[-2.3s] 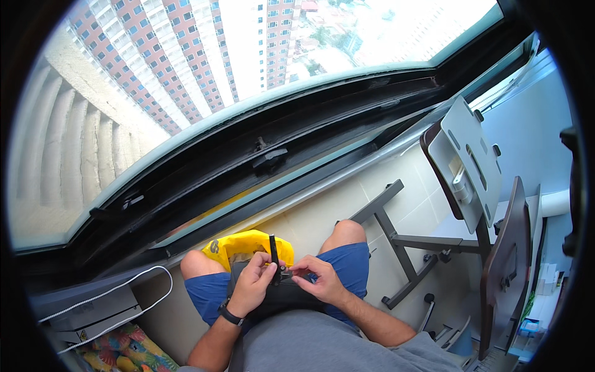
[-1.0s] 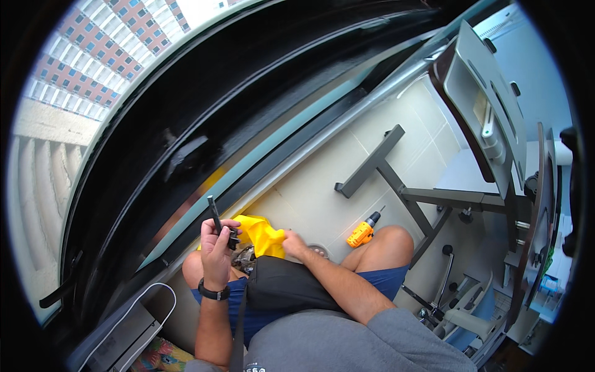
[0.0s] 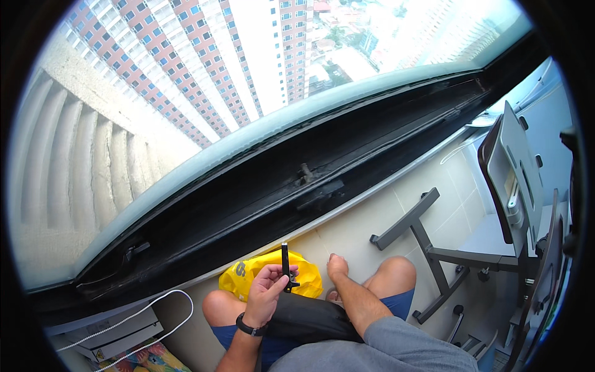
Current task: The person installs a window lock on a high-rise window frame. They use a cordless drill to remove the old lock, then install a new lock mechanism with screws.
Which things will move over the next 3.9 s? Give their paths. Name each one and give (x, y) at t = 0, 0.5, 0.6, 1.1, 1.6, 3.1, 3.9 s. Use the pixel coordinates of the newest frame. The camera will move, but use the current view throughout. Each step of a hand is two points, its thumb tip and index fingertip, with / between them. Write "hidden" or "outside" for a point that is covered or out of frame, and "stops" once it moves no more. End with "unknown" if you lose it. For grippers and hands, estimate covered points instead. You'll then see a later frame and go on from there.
black window handle: (287, 270) (298, 259) (307, 257) (339, 251) (361, 237) (351, 221) (320, 230)
left hand: (285, 277)/(287, 268) (294, 272)/(296, 257) (306, 274)/(310, 256) (344, 279)/(349, 258) (364, 278)/(373, 255) (350, 260)/(343, 257) (312, 261)/(332, 276)
right hand: (328, 264)/(331, 262) (316, 272)/(312, 261) (318, 277)/(313, 265) (341, 281)/(337, 272) (363, 274)/(355, 260) (351, 254)/(346, 246) (381, 175)/(382, 169)

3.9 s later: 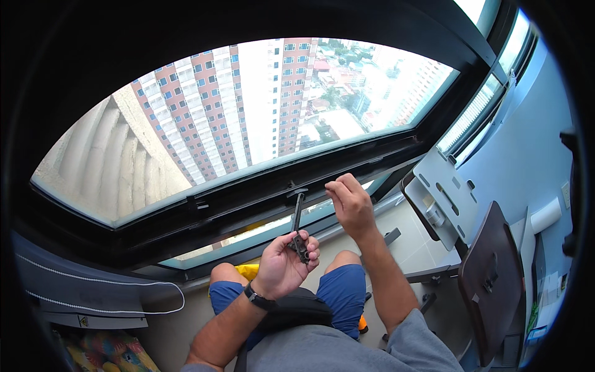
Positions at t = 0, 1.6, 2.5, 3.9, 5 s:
black window handle: (297, 232) (293, 256) (333, 265) (485, 276) (350, 289)
old dark window lock: (490, 282) (490, 282) (490, 282) (497, 288) (509, 278)
left hand: (292, 233)/(302, 239) (290, 254)/(306, 249) (324, 283)/(321, 244) (281, 215)/(279, 215) (372, 286)/(388, 269)
right hand: (331, 193)/(331, 190) (311, 276)/(313, 262) (331, 264)/(329, 254) (510, 272)/(505, 287) (386, 307)/(391, 293)

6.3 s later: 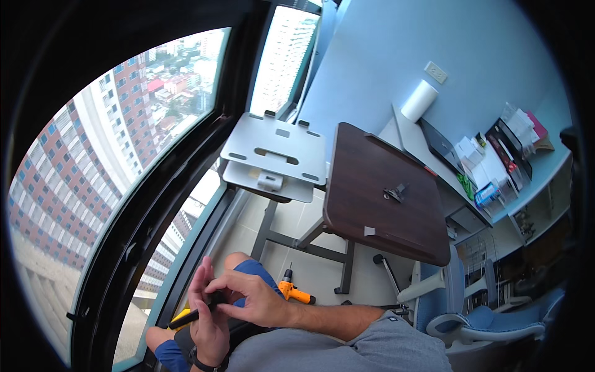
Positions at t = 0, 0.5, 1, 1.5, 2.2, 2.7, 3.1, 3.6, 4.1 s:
black window handle: (197, 312) (401, 187) hidden hidden hidden hidden hidden hidden hidden
yellow plastic bag: (181, 318) (181, 318) (192, 329) (209, 334) (206, 335) (200, 332) (202, 333) (192, 334) (192, 334)
left hand: (199, 301)/(203, 263) (184, 322)/(175, 308) (206, 329)/(211, 332) (225, 340)/(207, 331) (211, 332)/(207, 328) (201, 326)/(197, 321) (199, 321)/(198, 319) (195, 327)/(203, 323) (187, 330)/(195, 325)
right hand: (219, 307)/(209, 286) (398, 198)/(402, 191) (214, 301)/(209, 297) (228, 314)/(226, 313) (231, 327)/(222, 327) (213, 322)/(209, 320) (220, 328)/(212, 328) (217, 329)/(206, 320) (201, 325)/(198, 323)

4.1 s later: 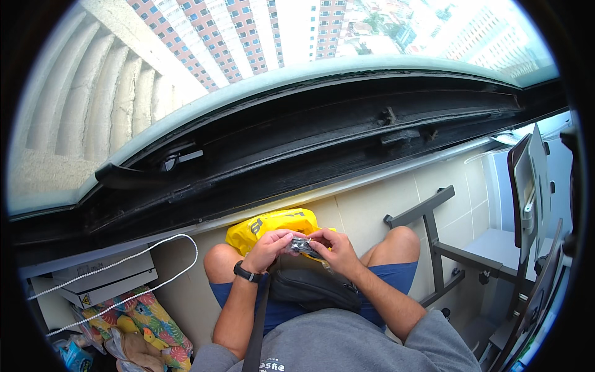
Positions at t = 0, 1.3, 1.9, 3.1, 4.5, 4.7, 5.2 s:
new black window handle: (304, 246) (316, 261) (326, 272) (508, 161) (421, 251) (408, 262) (398, 282)
clear plastic wrapper: (301, 246) (313, 261) (321, 273) (498, 153) (424, 253) (416, 276) (404, 295)
left hand: (289, 235)/(303, 235) (301, 270)/(300, 256) (306, 286)/(296, 277) (302, 254)/(303, 234) (405, 250)/(418, 222) (392, 252)/(404, 232) (390, 270)/(399, 251)
right hand: (310, 244)/(308, 238) (322, 273)/(326, 254) (332, 270)/(342, 267) (511, 179)/(522, 169) (428, 273)/(443, 251) (433, 262)/(436, 242) (415, 275)/(421, 268)

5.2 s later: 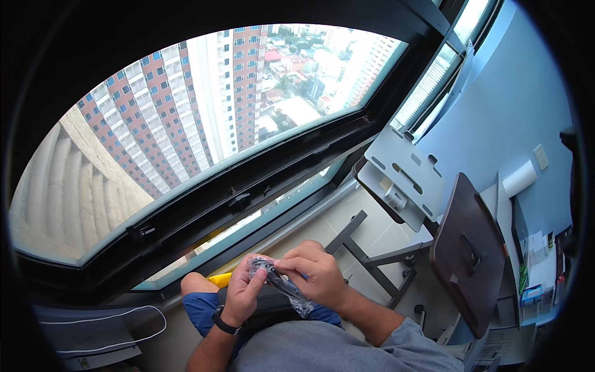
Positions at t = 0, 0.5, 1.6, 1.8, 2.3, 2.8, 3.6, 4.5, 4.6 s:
new black window handle: (274, 277) (251, 282) (247, 275) (247, 275) (258, 266) (256, 271) (280, 259) (305, 255) (303, 255)
clear plastic wrapper: (284, 285) (257, 296) (257, 283) (258, 283) (257, 266) (249, 267) (279, 287) (283, 266) (281, 265)
yellow plastic bag: (220, 279) (220, 279) (220, 279) (220, 279) (220, 279) (220, 279) (220, 279) (240, 282) (238, 284)
small metal screw: hidden (298, 260) (260, 196) hidden hidden hidden hidden hidden hidden
left hand: (265, 271)/(271, 260) (249, 261)/(255, 262) (226, 261)/(239, 258) (225, 264)/(237, 258) (245, 269)/(250, 264) (239, 277)/(235, 278) (274, 295)/(265, 293) (254, 295)/(240, 292) (255, 297)/(241, 297)
right hand: (284, 270)/(280, 263) (300, 261)/(298, 258) (264, 200)/(263, 191) (269, 210)/(270, 201) (274, 274)/(274, 265) (267, 284)/(268, 268) (289, 261)/(275, 259) (292, 263)/(293, 258) (290, 262)/(290, 258)

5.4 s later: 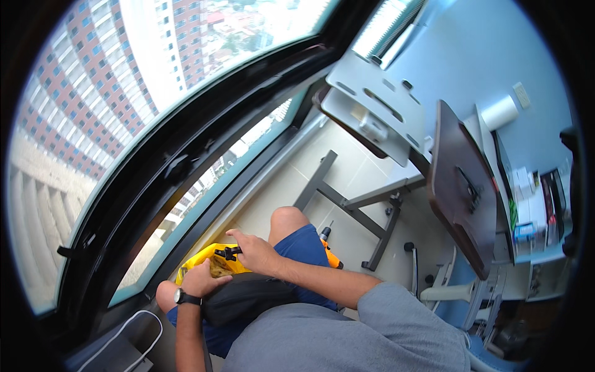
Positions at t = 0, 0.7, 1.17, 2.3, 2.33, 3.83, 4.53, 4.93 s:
new black window handle: (229, 252) (272, 166) (268, 73) (257, 82) (257, 79) (266, 105) (264, 109) (276, 110)
yellow plastic bag: (212, 260) (231, 259) stops
left hand: (230, 278)/(208, 265) (257, 182)/(255, 161) (260, 99)/(245, 76) (252, 101)/(239, 88) (252, 100)/(238, 86) (272, 118)/(262, 105) (263, 129)/(270, 106) (285, 120)/(275, 114)
right hand: (241, 255)/(229, 232) (300, 173)/(292, 155) (290, 70)/(287, 64) (279, 77)/(274, 71) (279, 76)/(273, 70) (275, 88)/(292, 92) (265, 90)/(283, 90) (281, 99)/(289, 96)

